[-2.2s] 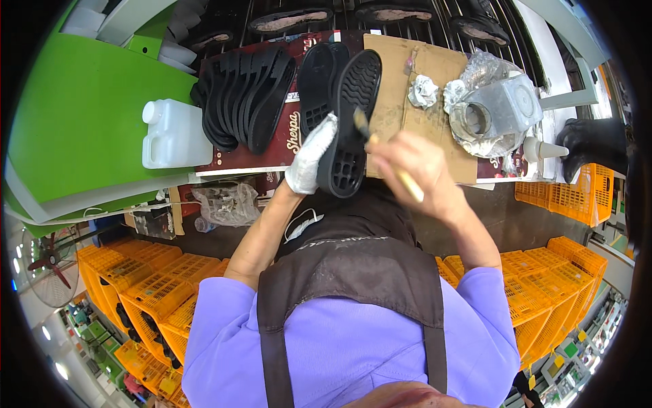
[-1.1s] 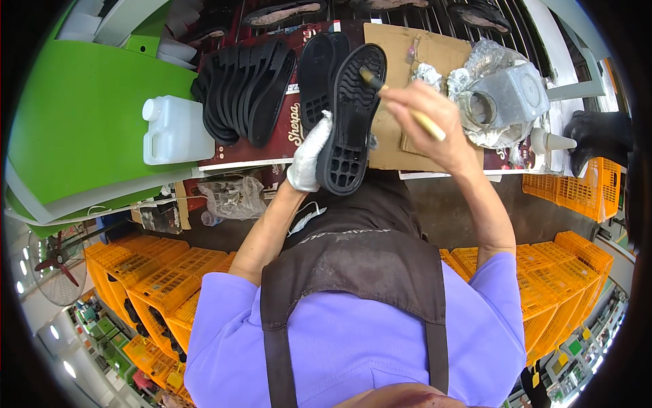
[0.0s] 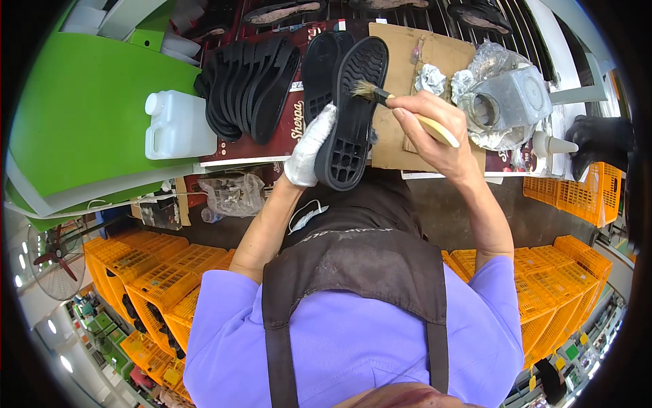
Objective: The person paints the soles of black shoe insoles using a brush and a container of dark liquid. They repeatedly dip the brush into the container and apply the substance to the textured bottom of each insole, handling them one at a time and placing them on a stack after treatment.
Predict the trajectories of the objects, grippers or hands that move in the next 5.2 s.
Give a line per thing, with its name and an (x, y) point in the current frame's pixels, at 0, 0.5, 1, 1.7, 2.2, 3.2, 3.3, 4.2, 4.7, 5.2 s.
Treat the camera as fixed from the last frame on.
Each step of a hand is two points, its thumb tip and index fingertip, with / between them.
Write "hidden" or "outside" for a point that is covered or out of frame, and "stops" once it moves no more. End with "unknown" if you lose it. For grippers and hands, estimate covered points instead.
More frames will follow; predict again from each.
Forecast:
wooden-handled paintbrush: (402, 109) (423, 122) (404, 138) (397, 106) (400, 135) (414, 112) (414, 113) (402, 172) (441, 127) (417, 104)
black rubber sole: (351, 114) (338, 97) (338, 96) (344, 99) (328, 94) (315, 171) (321, 177) (335, 164) (295, 76) (332, 107)
left hand: (322, 109)/(361, 107) (326, 103)/(338, 78) (336, 106)/(335, 73) (343, 117)/(338, 77) (325, 98)/(319, 68) (338, 137)/(333, 104) (332, 131)/(337, 113) (332, 115)/(345, 108) (342, 121)/(337, 79) (291, 100)/(348, 104)
right hand: (398, 120)/(394, 109) (415, 123)/(408, 118) (392, 138)/(392, 135) (381, 104)/(384, 99) (386, 137)/(389, 131) (394, 100)/(395, 116) (393, 98)/(394, 116) (391, 147)/(389, 173) (471, 97)/(450, 114) (414, 113)/(409, 101)

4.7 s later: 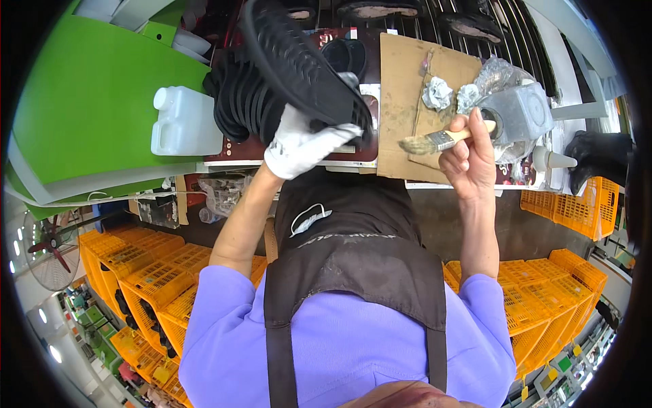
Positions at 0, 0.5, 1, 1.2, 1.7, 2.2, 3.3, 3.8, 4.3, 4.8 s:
wooden-handled paintbrush: (448, 139) (427, 116) (453, 137) (505, 136) (480, 149) (452, 145) (516, 143) (511, 147) (519, 156) (511, 153)
black rubber sole: (311, 82) (344, 114) (357, 129) (355, 121) hidden hidden hidden hidden hidden hidden
black rubber sole: (337, 55) (337, 55) (337, 55) (337, 55) (337, 55) (332, 72) (383, 103) (402, 121) (380, 100) (377, 96)
left hand: (354, 128)/(349, 87) (303, 105)/(359, 112) (326, 125)/(368, 128) (307, 120)/(368, 119) outside (362, 95)/(312, 73) (336, 90)/(388, 100) (365, 104)/(408, 121) (390, 139)/(397, 94) (418, 133)/(394, 73)
right hand: (477, 111)/(457, 127) (424, 125)/(420, 112) (468, 139)/(451, 136) (522, 142)/(511, 135) (493, 148)/(482, 143) (455, 149)/(450, 141) (512, 130)/(508, 133) (506, 143)/(507, 140) (513, 158)/(509, 151) (515, 156)/(514, 141)

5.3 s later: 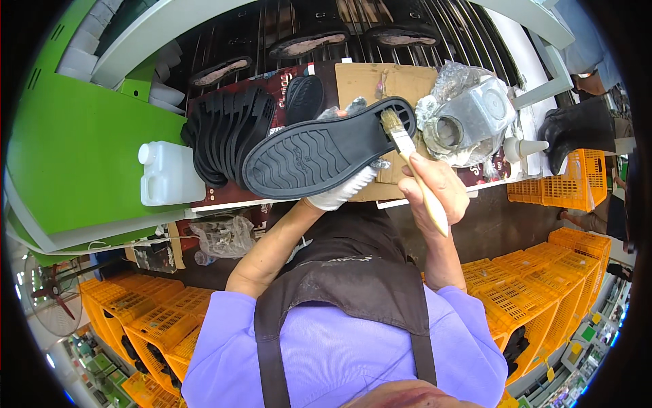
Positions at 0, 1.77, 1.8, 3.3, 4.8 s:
wooden-handled paintbrush: (414, 167) (349, 186) (349, 186) (359, 171) (368, 152)
black rubber sole: (331, 149) (341, 154) (341, 154) (359, 179) (338, 169)
left hand: (381, 166)/(352, 110) (344, 140)/(356, 124) (345, 141)/(357, 125) (384, 219)/(394, 195) (311, 167)/(349, 169)
right hand: (396, 181)/(415, 153) (330, 202)/(345, 171) (328, 203)/(344, 172) (353, 184)/(348, 163) (364, 158)/(357, 143)

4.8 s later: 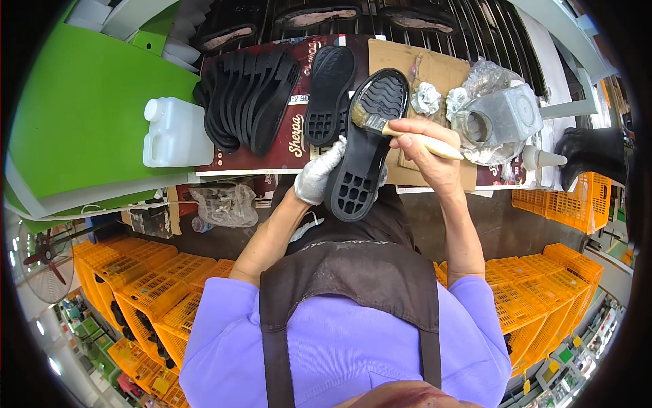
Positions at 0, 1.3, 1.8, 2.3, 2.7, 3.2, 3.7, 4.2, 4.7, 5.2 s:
wooden-handled paintbrush: (403, 134) (390, 167) (390, 166) (394, 165) (410, 167) (457, 152) (439, 144) (435, 127) (445, 152) (424, 158)
black rubber sole: (367, 146) (359, 125) (374, 141) (378, 163) (377, 173) (367, 144) (372, 160) (382, 150) (353, 118) (335, 139)
left hand: (337, 140)/(375, 148) (329, 100)/(368, 100) (357, 116)/(382, 130) (375, 134)/(393, 160) (377, 141)/(394, 177) (336, 112)/(384, 149) (347, 128)/(387, 157) (365, 158)/(376, 158) (374, 158)/(369, 119) (387, 148)/(370, 98)
right hand: (399, 138)/(393, 121) (388, 180)/(384, 173) (398, 179)/(382, 161) (409, 180)/(390, 172) (423, 184)/(406, 175) (459, 168)/(454, 160) (436, 153)/(430, 142) (426, 125)/(428, 117) (450, 139)/(438, 147) (409, 167)/(423, 143)

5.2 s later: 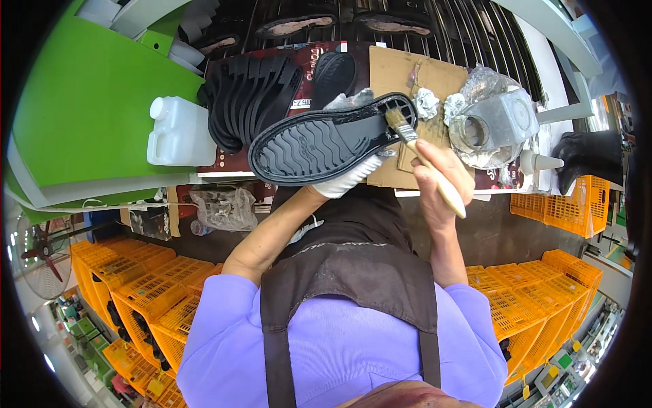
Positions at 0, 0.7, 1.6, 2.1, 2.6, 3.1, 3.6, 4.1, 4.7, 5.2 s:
wooden-handled paintbrush: (423, 158) (350, 181) (429, 142) (387, 183) (429, 130) (421, 127) (397, 162) (369, 204) (429, 127) (372, 209)
black rubber sole: (336, 141) (358, 147) (361, 135) (363, 147) (364, 154) (363, 150) (357, 140) (357, 136) (358, 153) (354, 139)
left hand: (387, 151)/(371, 102) (373, 153)/(374, 120) (327, 125)/(375, 137) (322, 124)/(370, 137) (329, 131)/(374, 149) (327, 129)/(370, 145) (326, 123)/(363, 128) (323, 117)/(364, 127) (324, 130)/(368, 145) (321, 120)/(365, 130)
right hand: (408, 167)/(421, 145) (333, 200)/(339, 176) (425, 153)/(425, 140) (394, 204)/(382, 193) (422, 136)/(422, 121) (418, 131)/(412, 124) (397, 163)/(388, 163) (379, 217)/(364, 211) (423, 129)/(419, 119) (370, 223)/(363, 212)

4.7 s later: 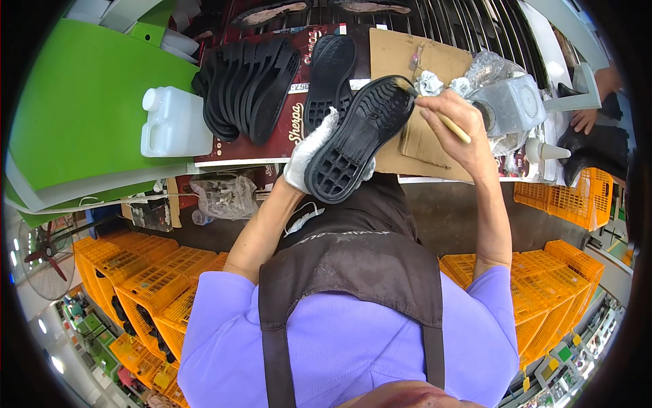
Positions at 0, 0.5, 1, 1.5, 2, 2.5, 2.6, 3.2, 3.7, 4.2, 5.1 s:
wooden-handled paintbrush: (433, 111) (373, 197) (415, 138) (389, 151) (383, 164) (426, 135) (399, 164) (435, 115) (485, 137) (459, 150) (504, 137)
black rubber sole: (359, 138) (355, 123) (360, 114) (360, 115) (371, 149) (361, 140) (365, 139) (365, 144) (334, 106) hidden hidden
black rubber sole: (327, 79) (327, 79) (327, 79) (327, 79) (327, 79) (327, 79) (327, 79) (327, 79) (327, 79) (327, 79) (285, 47)
left hand: (322, 114)/(369, 130) (319, 104)/(365, 114) (324, 96)/(367, 97) (327, 96)/(368, 95) (358, 116)/(390, 140) (338, 108)/(376, 126) (337, 108)/(376, 123) (338, 125)/(375, 137) (279, 100)/(349, 102) unknown
right hand: (427, 113)/(423, 102) (372, 212)/(364, 201) (413, 138)/(405, 133) (387, 149)/(377, 147) (383, 170)/(374, 166) (426, 154)/(418, 142) (405, 185)/(391, 176) (425, 114)/(424, 107) (494, 144)/(484, 132) (459, 147)/(452, 144) (499, 129)/(499, 129)

